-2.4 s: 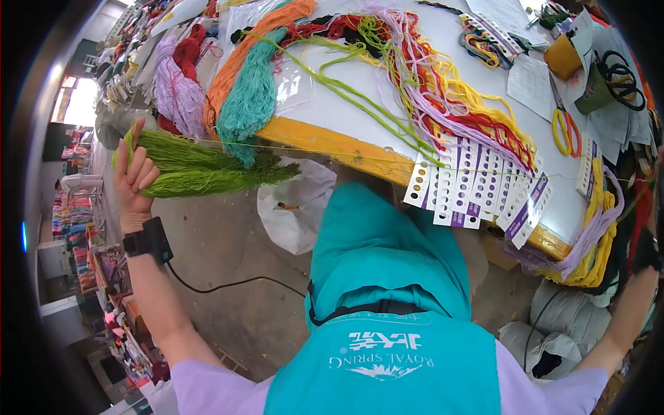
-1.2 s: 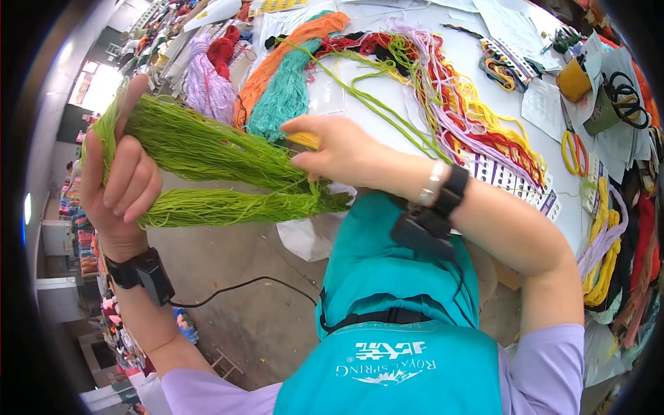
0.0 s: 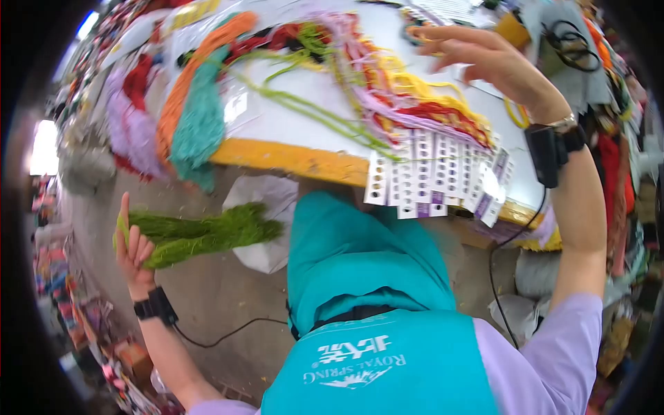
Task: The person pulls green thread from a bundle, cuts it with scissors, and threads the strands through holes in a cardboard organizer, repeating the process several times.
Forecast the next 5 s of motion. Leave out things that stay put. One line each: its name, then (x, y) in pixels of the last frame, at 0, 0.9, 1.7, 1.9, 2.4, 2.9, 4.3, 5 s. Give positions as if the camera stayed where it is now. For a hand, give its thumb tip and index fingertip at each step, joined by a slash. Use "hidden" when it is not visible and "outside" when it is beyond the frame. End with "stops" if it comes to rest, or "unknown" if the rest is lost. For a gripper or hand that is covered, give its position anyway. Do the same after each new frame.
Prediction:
green thread bundle: (176, 234) (328, 180) (349, 169) (388, 152) (374, 171) (387, 179) (379, 147) (424, 142)
length of green thread: (348, 166) (529, 151) (524, 148) (487, 156) (464, 187) (471, 220) (524, 181) (542, 185)
left hand: (117, 230)/(125, 200) (265, 167)/(301, 113) (341, 149)/(356, 145) (433, 157)/(437, 133) (436, 162)/(435, 162) (432, 169)/(432, 176) (423, 151)/(438, 134) (458, 137)/(462, 130)
right hand: (456, 41)/(436, 35) (570, 151)/(570, 150) (558, 123)/(556, 119) (531, 135)/(534, 131) (461, 158)/(461, 156) (491, 135)/(488, 145) (655, 200)/(655, 188) (650, 188)/(646, 178)

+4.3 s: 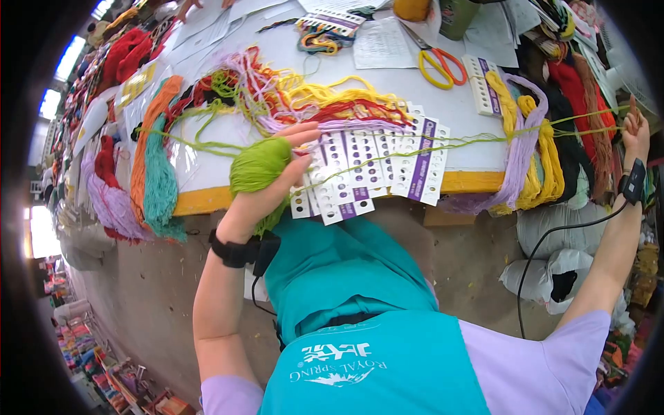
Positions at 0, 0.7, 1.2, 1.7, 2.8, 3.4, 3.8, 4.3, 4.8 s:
green thread bundle: (259, 171) (298, 151) (334, 164) (236, 201) (289, 176) (281, 181) (280, 171) (287, 170) (293, 165)
length of green thread: (456, 144) (475, 141) (434, 146) (344, 178) (423, 139) (420, 138) (429, 135) (433, 131) (437, 129)
left hand: (304, 159)/(315, 137) (341, 130)/(343, 121) (393, 160)/(398, 119) (281, 175)/(292, 178) (335, 162)/(337, 166) (319, 167)/(324, 171) (313, 152)/(320, 149) (327, 157)/(328, 149) (328, 154)/(331, 158)
right hand: (636, 110)/(631, 98) (623, 98)/(616, 89) (451, 118)/(450, 123) (384, 176)/(382, 186) (453, 114)/(437, 75) (335, 165)/(335, 162) (341, 144)/(344, 141) stops

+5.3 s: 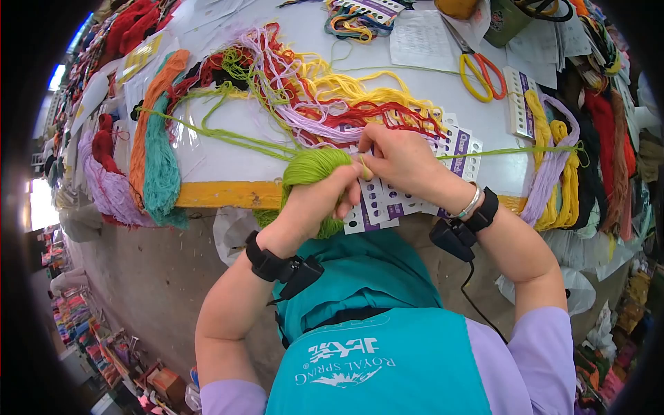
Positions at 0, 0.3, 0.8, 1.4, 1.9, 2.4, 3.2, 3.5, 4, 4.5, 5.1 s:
green thread bundle: (314, 176) (314, 168) (284, 180) (151, 207) (176, 185) (247, 189) (210, 196) (213, 192) (212, 191) (211, 194) (217, 201)
length of green thread: (477, 155) (483, 155) (340, 164) (243, 162) (247, 166) (231, 163) (261, 172) (263, 174) stops
yellow and orange scissors: (476, 67) (476, 67) (476, 67) (476, 67) (476, 67) (476, 67) (476, 67) (476, 67) (476, 67) (479, 69) (505, 106)
left hand: (359, 165)/(368, 176) (358, 157)/(366, 168) (300, 160)/(295, 177) (95, 176)/(94, 182) (158, 148)/(172, 127) (295, 178)/(293, 162) (237, 171)/(232, 159) (241, 169)/(237, 157) (236, 169)/(235, 161) (231, 167)/(232, 164) (250, 175)/(248, 170)
right hand: (356, 158)/(368, 149) (358, 148)/(366, 144) (362, 163)/(366, 141) (374, 171)/(366, 147) (372, 169)/(362, 145) (375, 162)/(363, 145) (461, 139)/(446, 125) (498, 131)/(487, 119) (545, 112)/(544, 107) (483, 61)/(491, 56) (500, 115)/(507, 106)

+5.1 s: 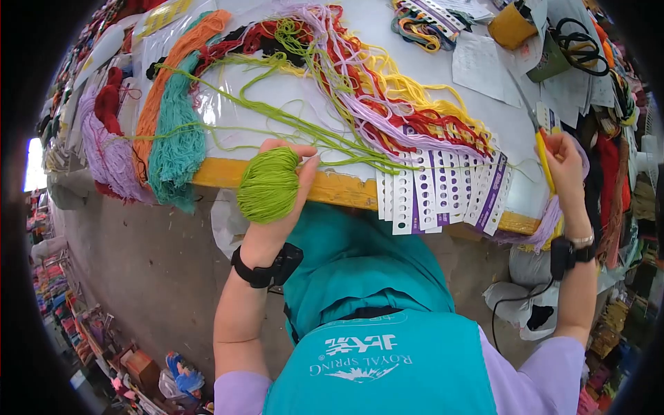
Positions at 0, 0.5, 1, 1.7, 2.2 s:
green thread bundle: (269, 186) (248, 171) (211, 163) (199, 187) (206, 204)
yellow and orange scissors: (541, 140) (450, 212) (381, 227) (359, 222) (337, 227)
left hand: (315, 162)/(314, 155) (285, 142)/(282, 135) (251, 134)/(245, 127) (228, 154)/(233, 158) (237, 170)/(239, 171)
right hand: (539, 148)/(544, 141) (459, 224)/(446, 237) (388, 252)/(407, 233) (356, 236)/(362, 250) (332, 228)/(344, 262)

